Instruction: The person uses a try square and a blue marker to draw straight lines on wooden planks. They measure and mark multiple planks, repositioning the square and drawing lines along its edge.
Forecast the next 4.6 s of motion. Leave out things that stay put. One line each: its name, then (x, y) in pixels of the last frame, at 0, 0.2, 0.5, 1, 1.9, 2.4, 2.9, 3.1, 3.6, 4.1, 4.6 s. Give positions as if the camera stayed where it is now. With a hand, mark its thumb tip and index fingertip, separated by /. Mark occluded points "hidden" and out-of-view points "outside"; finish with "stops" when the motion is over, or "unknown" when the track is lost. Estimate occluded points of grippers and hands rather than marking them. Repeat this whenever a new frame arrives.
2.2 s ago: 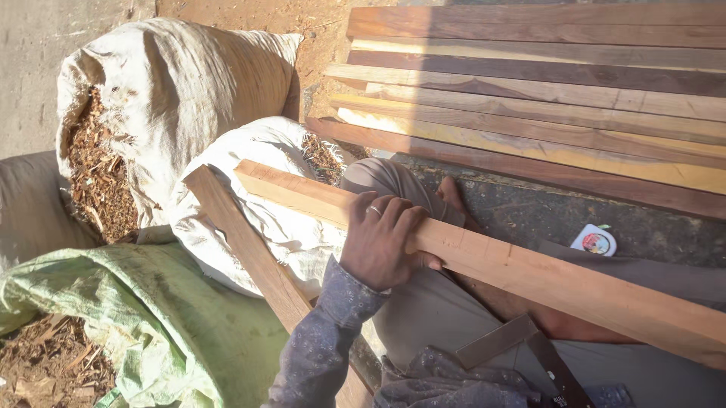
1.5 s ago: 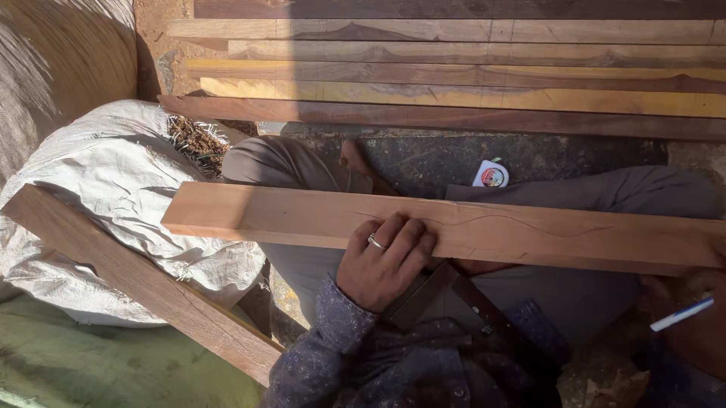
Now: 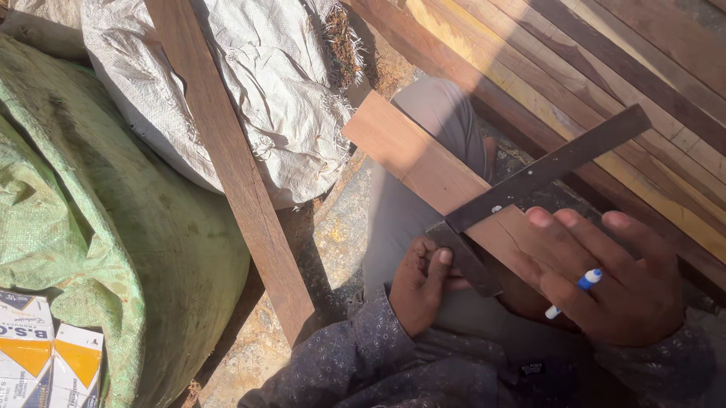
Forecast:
light reddish wooden plank: (493, 221) (521, 246) (534, 253) (548, 249) (525, 233) (522, 234) (519, 236) (514, 236) (518, 228) (525, 219) (520, 220)
dark metal try square: (522, 185) (490, 172) (508, 184) (523, 165) (517, 163) (516, 166) (511, 168) (505, 169) (513, 160) (525, 153) (521, 150)
blue and white marker pen: (574, 294) (580, 295) (601, 318) (619, 308) (553, 294) (555, 296) (555, 298) (549, 297) (544, 290) (545, 285) (546, 280)
left hand: (449, 249)/(451, 250) (446, 243)/(446, 228) (463, 245)/(466, 234) (468, 222)/(468, 225) (493, 237)/(499, 235) (496, 244)/(503, 245) (489, 247)/(475, 225) (481, 245)/(464, 227) (482, 228)/(476, 218) (499, 223)/(485, 213) (493, 217)/(488, 207)
right hand: (529, 268)/(564, 263) (525, 292)/(574, 280) (544, 312)/(590, 313) (549, 295)/(598, 282) (492, 278)/(525, 258) (491, 284)/(523, 255) (488, 292)/(521, 259) (485, 294)/(517, 259) (484, 283)/(515, 252) (489, 267)/(522, 251) (489, 270)/(526, 245)

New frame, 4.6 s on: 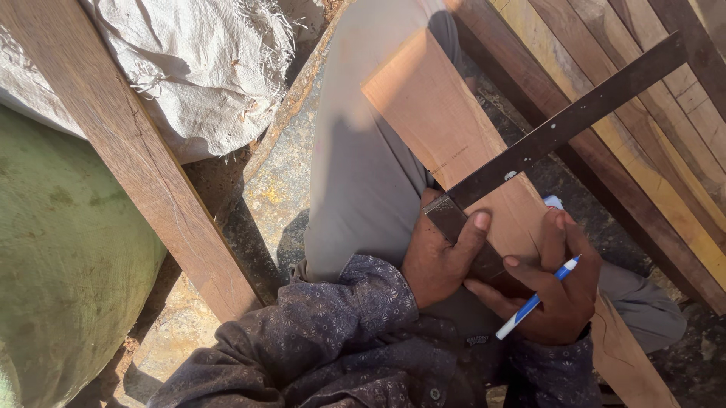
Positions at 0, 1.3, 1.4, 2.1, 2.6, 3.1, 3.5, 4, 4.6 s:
light reddish wooden plank: (514, 223) (483, 156) (482, 157) (480, 156) (491, 226) stops
dark metal try square: (539, 144) (558, 149) (556, 149) (556, 144) (498, 150) (501, 154) (497, 153) (502, 153) (503, 151)
blue and white marker pen: (538, 298) (577, 250) (573, 230) (552, 202) (525, 313) (502, 319) stops
left hand: (483, 217)/(474, 202) (487, 223)/(483, 205) (486, 221)/(481, 203) (479, 216)/(473, 203) (435, 222)/(437, 206) (435, 223)/(436, 211) (438, 225)/(439, 205) stops
right hand: (471, 277)/(521, 256) (488, 202)/(496, 182) (495, 195)/(502, 182) (476, 198)/(497, 183) (465, 304)/(502, 278) (458, 296)/(481, 293) stops

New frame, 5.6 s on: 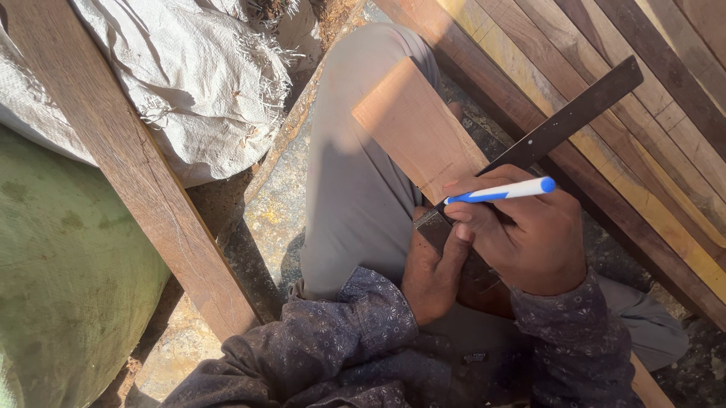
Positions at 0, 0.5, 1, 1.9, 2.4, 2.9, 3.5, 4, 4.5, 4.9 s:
light reddish wooden plank: (448, 164) (442, 156) (441, 158) (487, 226) (511, 221) (517, 217) (515, 222) (460, 150) stops
dark metal try square: (528, 151) (529, 144) (530, 130) (521, 143) (526, 138) (531, 133) (529, 136) (532, 137) (533, 136) (537, 130)
blue and white marker pen: (499, 193) (478, 173) (511, 152) (591, 225) (521, 304) (526, 306) (525, 309) (512, 210) (488, 176) (487, 170)
left hand: (463, 227)/(461, 215) (464, 224)/(461, 209) (457, 219)/(455, 209) (454, 214)/(455, 197) (457, 214)/(456, 192) (464, 216)/(459, 186) stops
right hand: (454, 212)/(458, 193) (436, 200)/(443, 180) (446, 180)/(455, 162) (505, 211)/(511, 193) (468, 287)/(500, 277) (478, 286)/(506, 278) (480, 291)/(509, 279) (465, 209)/(464, 180) (444, 192)/(442, 177) (442, 190)/(446, 174)

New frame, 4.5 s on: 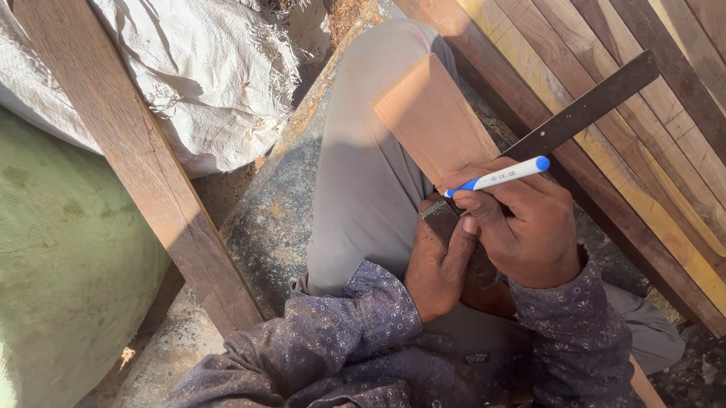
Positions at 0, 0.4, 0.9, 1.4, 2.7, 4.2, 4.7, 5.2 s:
light reddish wooden plank: (459, 153) (461, 152) (498, 212) (503, 200) (508, 199) (460, 106) (516, 204) (506, 190)
dark metal try square: (533, 145) (536, 141) (493, 167) (519, 138) (527, 121) (572, 93) (535, 110) (529, 111)
blue and white marker pen: (497, 178) (496, 173) (573, 116) (537, 277) (511, 279) (533, 109) (600, 223) (509, 276)
left hand: (470, 220)/(466, 194) (469, 218)/(463, 192) (467, 210)/(458, 187) (462, 206)/(456, 192) (454, 198)/(455, 187) (469, 196)/(461, 189) (463, 193)/(459, 185) (452, 188)/(454, 181)
right hand: (455, 192)/(453, 178) (453, 190)/(455, 176) (511, 136)/(516, 126) (497, 268)/(517, 253) (461, 276)/(493, 267) (461, 145)/(469, 133) (544, 210)/(552, 173) (473, 264)/(490, 257)

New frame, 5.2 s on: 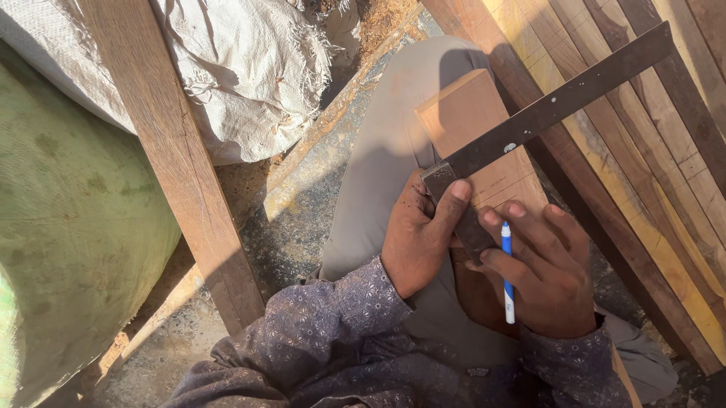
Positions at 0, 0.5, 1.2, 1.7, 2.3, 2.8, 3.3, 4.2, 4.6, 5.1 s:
light reddish wooden plank: (510, 190) (508, 183) (504, 182) (509, 181) (520, 187) (522, 187) (518, 186) (486, 124) stops
dark metal try square: (535, 118) (532, 112) (525, 111) (533, 110) (549, 116) (551, 116) (548, 116) (553, 121) stops
blue and white marker pen: (507, 272) (504, 266) (498, 262) (502, 267) (509, 276) (509, 273) (509, 270) (544, 162) (534, 154) (534, 143)
left hand: (459, 183)/(462, 179) (458, 183)/(460, 173) (453, 182)/(459, 173) (461, 182)/(468, 171) (471, 187)/(478, 176) (473, 186)/(476, 174) (469, 185)/(478, 177) (473, 188)/(480, 178) stops
right hand: (474, 259)/(491, 252) (467, 251)/(488, 244) (466, 247)/(483, 246) (468, 251)/(483, 246) (474, 257)/(492, 255) (474, 258)/(493, 255) (470, 258)/(492, 250) (474, 159)/(490, 147) (469, 155)/(481, 146) (470, 149)/(483, 142)

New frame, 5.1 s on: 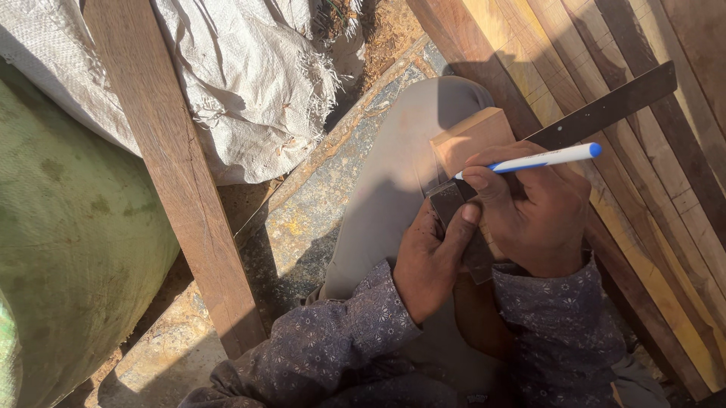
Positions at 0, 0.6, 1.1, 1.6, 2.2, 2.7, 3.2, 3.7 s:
light reddish wooden plank: (476, 141) (520, 255) (528, 291) (525, 323) (536, 302) (529, 296) (527, 288) (530, 288)
dark metal try square: (549, 137) (518, 153) (512, 151) (536, 194) (556, 206) (554, 208) (560, 209) (571, 211)
blue and white marker pen: (529, 162) (709, 216) (600, 362) (571, 407) (570, 362) (542, 356) stops
left hand: (470, 208)/(477, 191) (461, 209)/(464, 196) (463, 218)/(457, 208) (481, 271)/(478, 249) (501, 277)/(491, 255) (504, 277)/(495, 251) (506, 271)/(500, 251) (521, 279)/(497, 234)
right hand: (465, 169)/(479, 160) (669, 221)/(663, 208) (548, 344)/(592, 353) (533, 361)/(565, 384) (507, 346)/(557, 321) (485, 323)/(534, 315) stops

